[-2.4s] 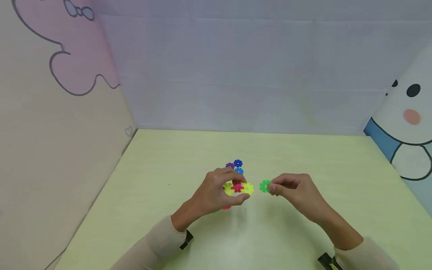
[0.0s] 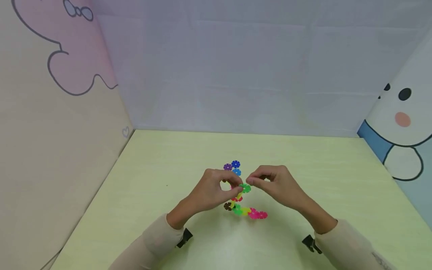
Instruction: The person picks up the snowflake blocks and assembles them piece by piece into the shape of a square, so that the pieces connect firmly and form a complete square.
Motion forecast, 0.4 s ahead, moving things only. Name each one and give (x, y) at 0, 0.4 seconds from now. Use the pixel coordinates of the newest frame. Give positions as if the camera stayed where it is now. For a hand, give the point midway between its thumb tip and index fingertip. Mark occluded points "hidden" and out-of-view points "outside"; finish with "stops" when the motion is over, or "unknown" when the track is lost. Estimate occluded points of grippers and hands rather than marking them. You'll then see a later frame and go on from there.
right hand: (247, 181) (238, 160)

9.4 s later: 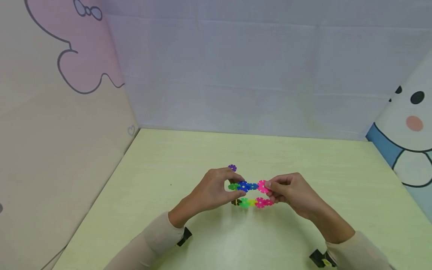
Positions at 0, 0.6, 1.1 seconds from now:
multicolored snowflake block assembly: (243, 200) (247, 197) (245, 191)

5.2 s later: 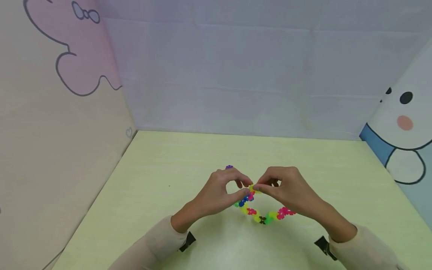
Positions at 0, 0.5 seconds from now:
green snowflake block: (237, 204) (228, 210)
dark blue snowflake block: (242, 202) (234, 209)
light blue snowflake block: (246, 199) (237, 205)
pink snowflake block: (250, 195) (242, 201)
right hand: (254, 191) (253, 181)

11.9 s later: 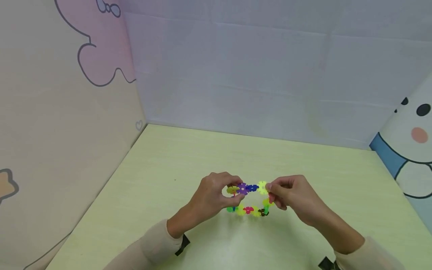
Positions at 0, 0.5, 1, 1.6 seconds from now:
right hand: (265, 191) (267, 190) (274, 187) (272, 193)

